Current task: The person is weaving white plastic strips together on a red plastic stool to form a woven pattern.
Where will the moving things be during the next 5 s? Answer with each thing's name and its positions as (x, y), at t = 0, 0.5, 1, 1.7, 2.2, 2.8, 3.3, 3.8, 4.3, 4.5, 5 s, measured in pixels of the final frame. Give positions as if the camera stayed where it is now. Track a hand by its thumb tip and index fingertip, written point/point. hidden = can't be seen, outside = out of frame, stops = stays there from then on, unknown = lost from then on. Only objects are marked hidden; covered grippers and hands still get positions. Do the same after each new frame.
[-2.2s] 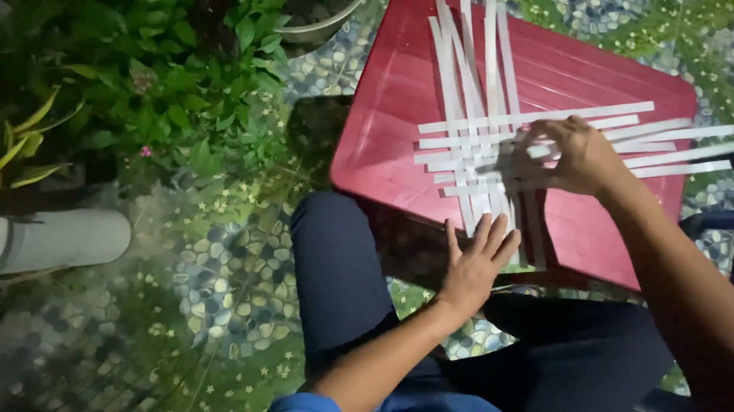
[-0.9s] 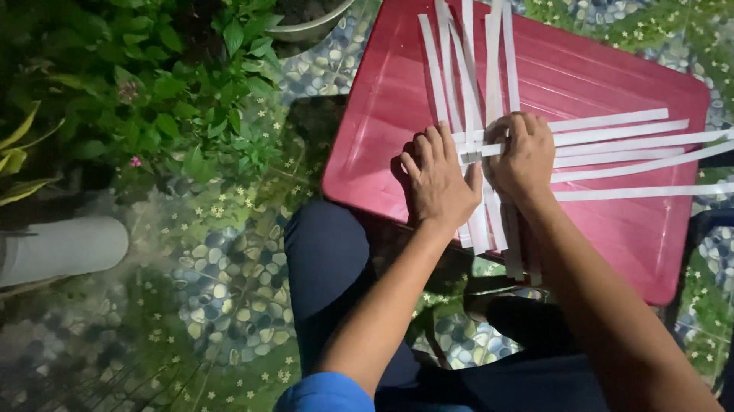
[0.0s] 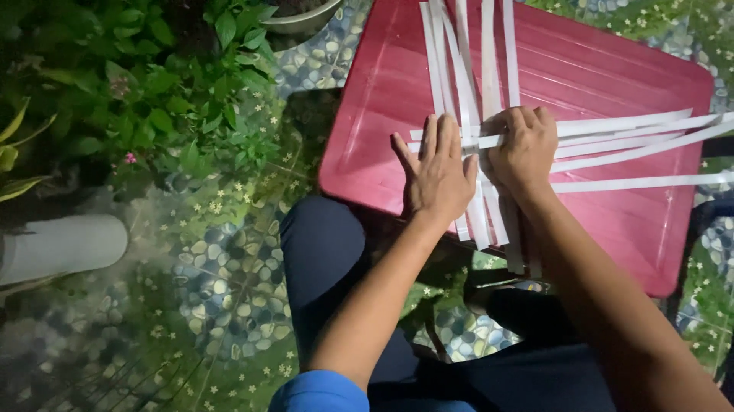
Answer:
loose white plastic strip: (583, 129) (587, 128) (611, 123) outside (669, 154) (658, 139) (653, 144) (642, 143) stops
left hand: (477, 156)/(455, 121) (478, 158)/(464, 114) (484, 165)/(466, 116) (485, 168)/(487, 130) (478, 167)/(486, 136) (476, 164)/(485, 136) (481, 164)/(468, 126) stops
right hand: (501, 138)/(493, 128) (502, 137)/(495, 129) (516, 141)/(522, 109) (636, 176)/(643, 186) (545, 211)/(545, 127) (533, 204)/(530, 127) (533, 206)/(530, 127) (533, 206)/(529, 126) (535, 207)/(529, 128) (537, 196)/(528, 124) (540, 195)/(525, 126)

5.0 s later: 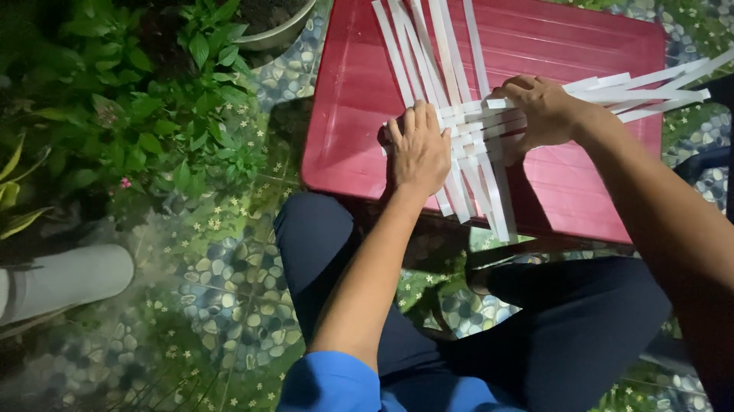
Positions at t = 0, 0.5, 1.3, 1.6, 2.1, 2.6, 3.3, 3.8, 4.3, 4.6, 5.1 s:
loose white plastic strip: (596, 97) (597, 88) (598, 73) (600, 73) (596, 81) (593, 87) (582, 88) (618, 98) (575, 255) (544, 241) (551, 236)
left hand: (449, 130)/(432, 105) (445, 131)/(429, 105) (445, 133)/(440, 105) (453, 134)/(450, 106) (473, 124)/(457, 99) (472, 108)/(468, 72) (473, 118)/(479, 78) (475, 116)/(479, 81) (477, 114)/(477, 80) (492, 128)/(478, 79) (500, 149)/(479, 82)
right hand: (511, 159)/(489, 96) (506, 179)/(484, 98) (512, 178)/(483, 100) (504, 181)/(478, 104) (492, 181)/(476, 102) (496, 173)/(479, 96) (496, 174)/(476, 96) (538, 110)/(543, 76) (534, 177)/(537, 168) (497, 182)/(497, 177) (510, 173)/(503, 170)

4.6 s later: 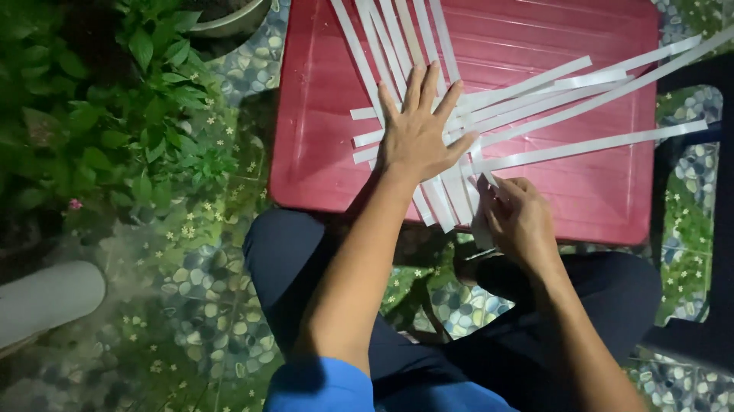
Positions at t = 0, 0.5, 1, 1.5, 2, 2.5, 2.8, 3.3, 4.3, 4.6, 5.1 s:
loose white plastic strip: (537, 257) (544, 252) (545, 239) (544, 235) (543, 239) (560, 226) (603, 130) (565, 105) (560, 100) stops
left hand: (478, 133)/(461, 78) (487, 157)/(462, 80) (478, 131)/(464, 81) (469, 122)/(465, 82) (484, 143)/(464, 83) (479, 159)/(467, 88) (476, 161)/(467, 93) (476, 154)/(455, 101) (456, 126)/(439, 97) (466, 135)/(439, 98) (471, 153)/(448, 101)
right hand: (485, 193)/(485, 187) (499, 184)/(491, 178) (485, 169)/(503, 162) (477, 163)/(482, 153) (473, 164)/(484, 155) (475, 165)/(487, 145) (490, 178)/(479, 111) (481, 173)/(461, 85) (470, 171)/(451, 87) (470, 165)/(450, 86) (475, 171)/(458, 75)

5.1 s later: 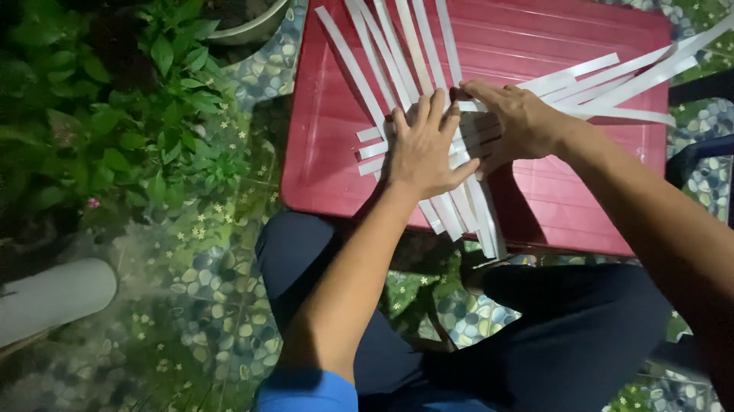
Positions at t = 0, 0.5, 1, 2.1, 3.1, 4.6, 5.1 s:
loose white plastic strip: (570, 110) (563, 105) (661, 176) (583, 196) (592, 249) (547, 234) (544, 236)
right hand: (483, 179)/(467, 85) (480, 182)/(459, 90) (549, 138)/(566, 124) (517, 161)/(527, 137) (563, 160)/(569, 152) (514, 152)/(519, 142) (508, 158)/(513, 155)

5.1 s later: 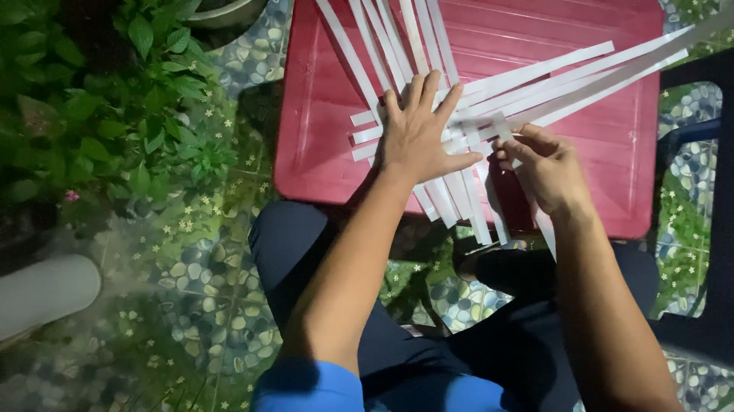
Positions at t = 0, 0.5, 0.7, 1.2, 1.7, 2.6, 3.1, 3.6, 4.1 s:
loose white plastic strip: (542, 220) (537, 213) (539, 213) (534, 213) (535, 212) (541, 200) (526, 210) (522, 201) (521, 196)
right hand: (506, 142)/(511, 138) (496, 133)/(493, 142) (501, 134)/(496, 142) (502, 135)/(502, 138) (504, 137)/(510, 136) (486, 132)/(515, 123) (510, 157)/(503, 148) (511, 148)/(499, 139) (486, 86)/(481, 65)

